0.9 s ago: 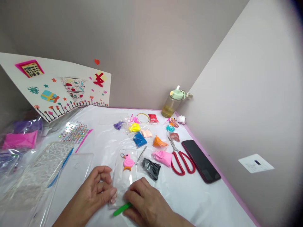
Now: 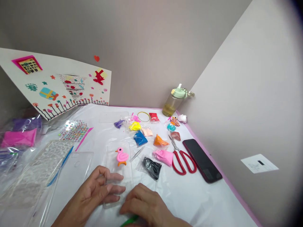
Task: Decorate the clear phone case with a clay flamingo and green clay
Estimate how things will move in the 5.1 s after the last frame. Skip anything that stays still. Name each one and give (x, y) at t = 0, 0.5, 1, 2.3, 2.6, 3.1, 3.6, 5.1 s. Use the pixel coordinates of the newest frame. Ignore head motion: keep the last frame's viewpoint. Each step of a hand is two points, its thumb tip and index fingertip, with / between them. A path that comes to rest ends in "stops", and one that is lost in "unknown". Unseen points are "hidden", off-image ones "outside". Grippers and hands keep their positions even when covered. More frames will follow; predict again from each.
clear phone case with pink clay flamingo: (121, 178) (119, 173) (123, 173) (123, 172) (126, 169) (129, 173) stops
green clay strip: (130, 221) (123, 211) (120, 203) (128, 199) (127, 197) (130, 201) (128, 204) (124, 203)
left hand: (111, 178)/(109, 182) (110, 174)/(117, 170) (113, 179)/(120, 172) (120, 196)/(118, 171) (123, 200)/(120, 170) (123, 201)/(123, 176) (124, 204)/(123, 179) (123, 201)/(120, 195)
right hand: outside/(121, 220) (126, 215)/(125, 212) (127, 201)/(122, 199) (126, 208)/(135, 196) (129, 201)/(137, 194) (123, 215)/(134, 198) (122, 217)/(134, 199) (130, 205)/(130, 205)

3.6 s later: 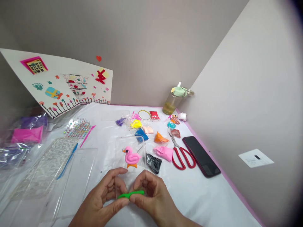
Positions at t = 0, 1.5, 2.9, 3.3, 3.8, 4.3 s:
left hand: (126, 195)/(125, 173) (126, 192)/(123, 187) (125, 191)/(120, 198) (126, 192)/(121, 197) (128, 196)/(124, 201) (128, 197)/(124, 201)
right hand: (126, 203)/(136, 190) (133, 194)/(133, 195) (137, 190)/(136, 189) (136, 192)/(135, 191) (126, 208)/(133, 196) (130, 200)/(136, 197)

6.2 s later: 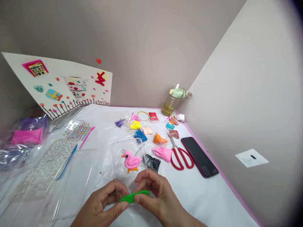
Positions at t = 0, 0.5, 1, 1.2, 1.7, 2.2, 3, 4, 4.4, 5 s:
clear phone case with pink clay flamingo: (130, 170) (125, 168) (124, 167) (123, 166) (124, 167) (128, 170) (126, 166) (124, 164) (123, 164) (124, 167)
green clay strip: (134, 197) (132, 193) (131, 191) (131, 191) (131, 192) (133, 196) (133, 190) (131, 188) (130, 188) (131, 192)
left hand: (128, 201)/(125, 203) (127, 197)/(125, 198) (124, 193)/(122, 196) (124, 192)/(122, 194) (125, 194)/(123, 197) (128, 199)/(125, 202) (126, 194)/(123, 197) (126, 192)/(122, 194) (124, 190)/(121, 193) (126, 194)/(122, 196)
right hand: (130, 201)/(136, 184) (137, 193)/(136, 177) (142, 187)/(138, 172) (142, 189)/(138, 172) (140, 189)/(136, 175) (132, 196)/(134, 177) (133, 200)/(134, 171) (135, 193)/(134, 174) (138, 189)/(134, 173) (137, 189)/(135, 183)

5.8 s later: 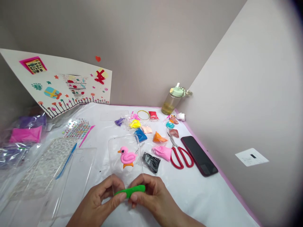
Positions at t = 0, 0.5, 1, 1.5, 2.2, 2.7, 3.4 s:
clear phone case with pink clay flamingo: (126, 166) (128, 162) (132, 160) (132, 160) (136, 163) (135, 164) (133, 168)
green clay strip: (130, 191) (131, 187) (132, 185) (130, 185) (133, 188) (133, 190) (128, 195)
left hand: (126, 191)/(121, 198) (125, 188)/(119, 196) (126, 192)/(123, 193) (124, 187)/(121, 193) (124, 186)/(120, 195) (124, 187)/(120, 195) (128, 197)/(126, 201)
right hand: (128, 199)/(131, 196) (135, 186)/(132, 192) (135, 184)/(133, 189) (133, 189)/(129, 180) (142, 174)/(134, 175) (141, 179)/(132, 176) (138, 184)/(130, 181)

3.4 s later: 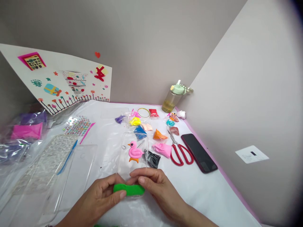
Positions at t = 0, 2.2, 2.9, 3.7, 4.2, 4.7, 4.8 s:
clear phone case with pink clay flamingo: (133, 164) (138, 188) (142, 193) (139, 186) (135, 183) (136, 194) (133, 198)
green clay strip: (129, 190) (148, 174) (153, 181) (147, 165) (144, 160) (137, 174) (133, 181)
right hand: (138, 180)/(130, 176) (146, 165)/(146, 174) (144, 165)/(147, 176) (153, 156)/(148, 169) (148, 162)/(149, 168) (147, 163)/(146, 174) (143, 168)/(141, 179)

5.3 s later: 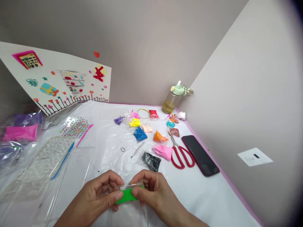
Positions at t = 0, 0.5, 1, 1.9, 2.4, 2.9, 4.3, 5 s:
clear phone case with pink clay flamingo: (129, 212) (127, 215) (124, 218) (122, 218) (120, 219) (119, 218) (130, 213) (124, 216)
green clay strip: (128, 195) (127, 202) (124, 205) (121, 201) (119, 201) (118, 202) (128, 196) (124, 202)
left hand: (124, 189)/(122, 191) (127, 194)/(125, 198) (127, 194)/(126, 194) (127, 195)/(125, 193) (127, 193)/(124, 196) (128, 196)/(125, 199) (125, 189)/(126, 188) (126, 190)/(125, 193)
right hand: (127, 191)/(130, 190) (127, 193)/(129, 192) (123, 207)/(128, 186) (123, 206)/(128, 192) (125, 201)/(127, 193) (124, 201)/(130, 193) stops

